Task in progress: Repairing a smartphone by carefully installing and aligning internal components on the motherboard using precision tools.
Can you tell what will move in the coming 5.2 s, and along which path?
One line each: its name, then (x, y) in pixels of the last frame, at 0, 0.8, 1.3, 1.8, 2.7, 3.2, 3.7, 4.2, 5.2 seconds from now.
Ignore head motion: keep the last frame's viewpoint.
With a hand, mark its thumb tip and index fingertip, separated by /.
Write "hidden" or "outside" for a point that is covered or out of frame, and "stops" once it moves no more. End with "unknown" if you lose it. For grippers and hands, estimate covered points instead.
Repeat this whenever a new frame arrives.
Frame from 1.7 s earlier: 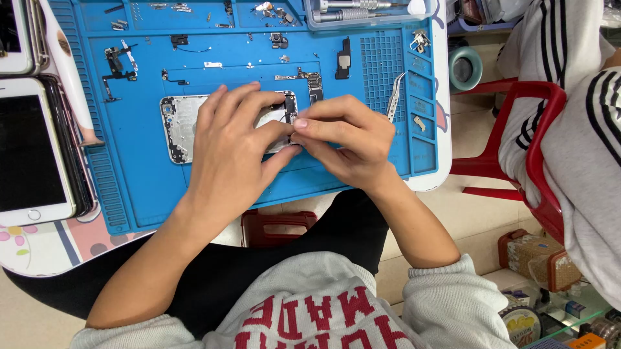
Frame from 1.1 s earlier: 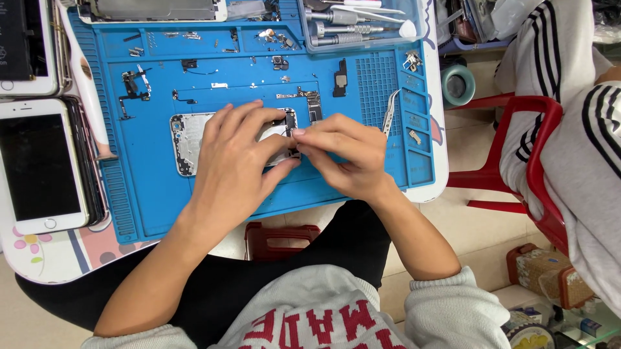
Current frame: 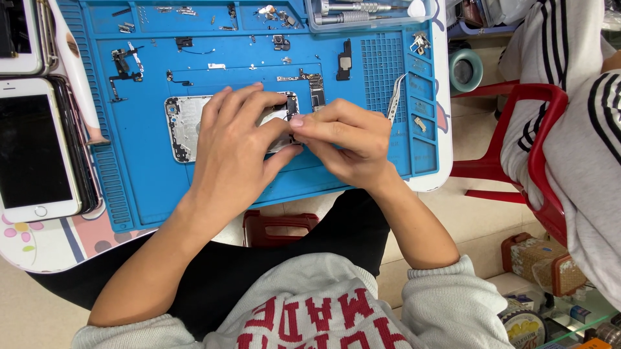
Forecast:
blue precision screwdriver: hidden hidden hidden (310, 121) (320, 112) (316, 114) (318, 116) (351, 110) (403, 0)
left hand: (298, 147)/(290, 129) (302, 144)/(293, 129) (299, 147)/(291, 129) (300, 147)/(293, 128) (300, 147)/(293, 133) (300, 149)/(293, 121) (299, 149)/(292, 119) (301, 150)/(290, 115) (303, 148)/(294, 112)
right hand: (301, 127)/(295, 123) (296, 135)/(305, 129) (299, 129)/(307, 126) (307, 122)/(313, 111) (304, 119)/(313, 111) (301, 120)/(309, 114) (303, 120)/(310, 116) (334, 102)/(341, 103) outside

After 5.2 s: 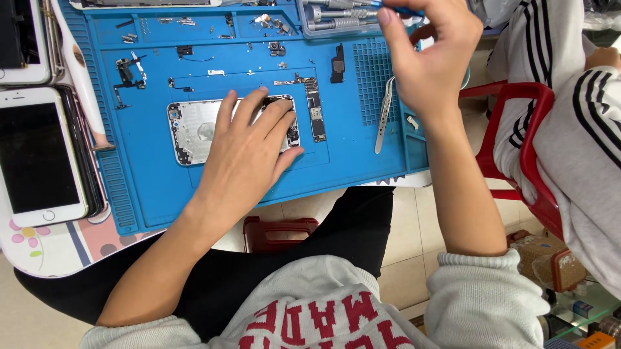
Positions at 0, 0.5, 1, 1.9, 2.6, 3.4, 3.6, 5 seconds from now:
curved metal tweezers: (384, 114) (384, 114) (384, 114) (388, 139) (400, 174) (337, 153) (331, 157) (322, 165)
blue precision screwdriver: (390, 7) hidden hidden hidden hidden hidden hidden outside
left hand: (301, 149)/(292, 114) (300, 150)/(292, 114) (301, 149)/(293, 113) (298, 147)/(293, 121) (296, 150)/(294, 122) (294, 150)/(291, 126) (294, 149)/(291, 128) (299, 147)/(296, 119)

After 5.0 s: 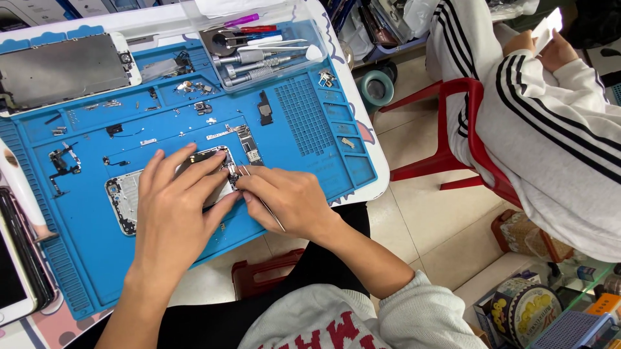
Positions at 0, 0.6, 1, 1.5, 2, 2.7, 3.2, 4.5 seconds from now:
curved metal tweezers: (264, 206) (265, 204) (267, 202) (268, 204) (319, 193) (291, 210) (239, 231) (285, 177)
left hand: (237, 194)/(228, 169) (237, 190)/(232, 167) (237, 192)/(230, 164) (237, 192)/(230, 169) (247, 191)/(240, 174) (200, 200)/(216, 180) (196, 189)/(216, 175) (206, 179)/(211, 175)
right hand: (248, 191)/(241, 185) (251, 192)/(242, 185) (251, 188)/(242, 182) (251, 189)/(243, 183) (281, 194)/(288, 184) (266, 214)/(271, 207) (209, 252)/(216, 245) (259, 180)/(264, 181)

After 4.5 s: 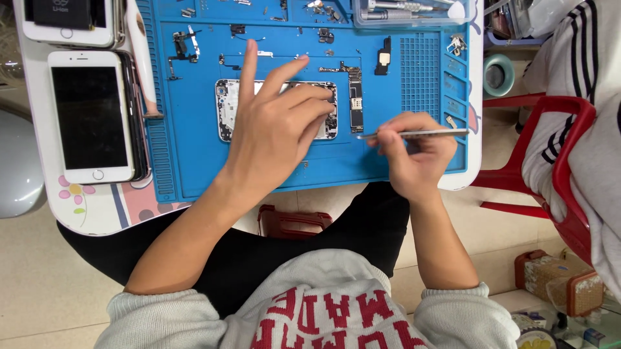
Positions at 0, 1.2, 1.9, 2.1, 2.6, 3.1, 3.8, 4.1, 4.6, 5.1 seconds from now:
curved metal tweezers: (415, 134) (429, 122) (397, 156) (396, 158) (397, 157) (398, 123) (382, 124) (380, 125) (381, 126) (419, 104)
left hand: (327, 110)/(336, 107) (346, 117)/(345, 123) (348, 123)/(345, 120) (349, 124)/(345, 123) (347, 123)/(344, 123) (334, 121)/(329, 110) (331, 123)/(330, 119) stops
right hand: (384, 128)/(384, 132) (407, 113)/(405, 116) (369, 142)/(374, 141) (370, 143)/(372, 141) (368, 142)/(371, 141) (375, 116)/(371, 114) (360, 117)/(356, 120) (358, 117)/(356, 119) (360, 119)/(355, 121) (395, 102)/(382, 100)

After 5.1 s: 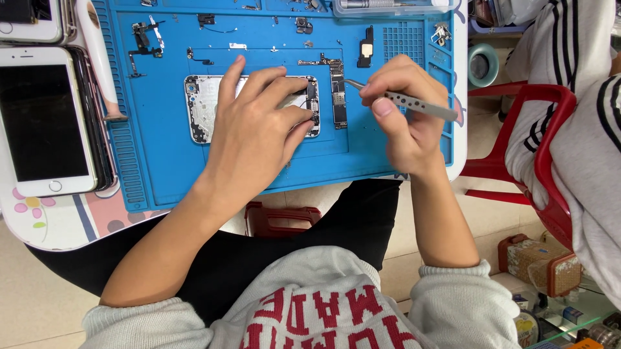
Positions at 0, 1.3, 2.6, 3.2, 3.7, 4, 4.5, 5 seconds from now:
curved metal tweezers: (403, 100) (362, 104) (380, 95) (404, 94) (391, 121) (389, 122) stops
left hand: (312, 122)/(310, 115) (313, 119)/(309, 116) (327, 120)/(321, 113) (325, 105)/(319, 111) (326, 100)/(317, 105) (327, 98)/(319, 102) stops
right hand: (378, 98)/(363, 96) (341, 98)/(336, 99) (359, 90)/(354, 89) (383, 96)/(380, 87) (356, 116)/(360, 114) (355, 111)/(359, 117) (349, 114)/(355, 118) (350, 114)/(355, 119)

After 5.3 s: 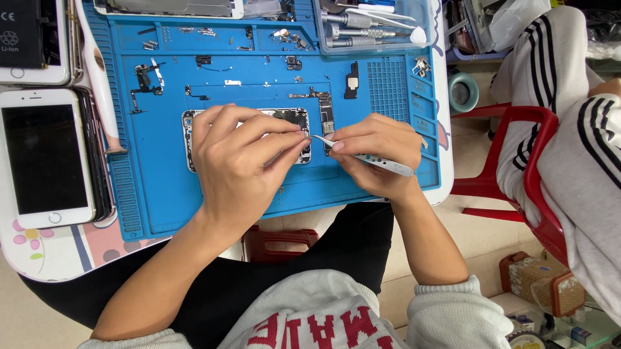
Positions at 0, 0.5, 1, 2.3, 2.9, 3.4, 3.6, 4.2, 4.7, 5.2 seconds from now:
curved metal tweezers: (366, 157) (369, 144) (356, 140) (350, 146) (351, 145) (437, 133) (425, 121) (405, 135) stops
left hand: (309, 131)/(303, 137) (313, 139)/(302, 122) (309, 157)/(303, 148) (309, 157)/(304, 142) (310, 156)/(303, 144) (310, 156)/(302, 146) (310, 162)/(302, 148) (305, 162)/(303, 145) stops
right hand: (329, 149)/(335, 151) (336, 139)/(341, 137) (330, 141)/(332, 142) (324, 144)/(327, 144) (324, 143)/(326, 143) (416, 116)/(417, 115) (413, 119)/(417, 98) (423, 40)/(415, 29) (378, 5)/(390, 6) (386, 7)/(388, 1)

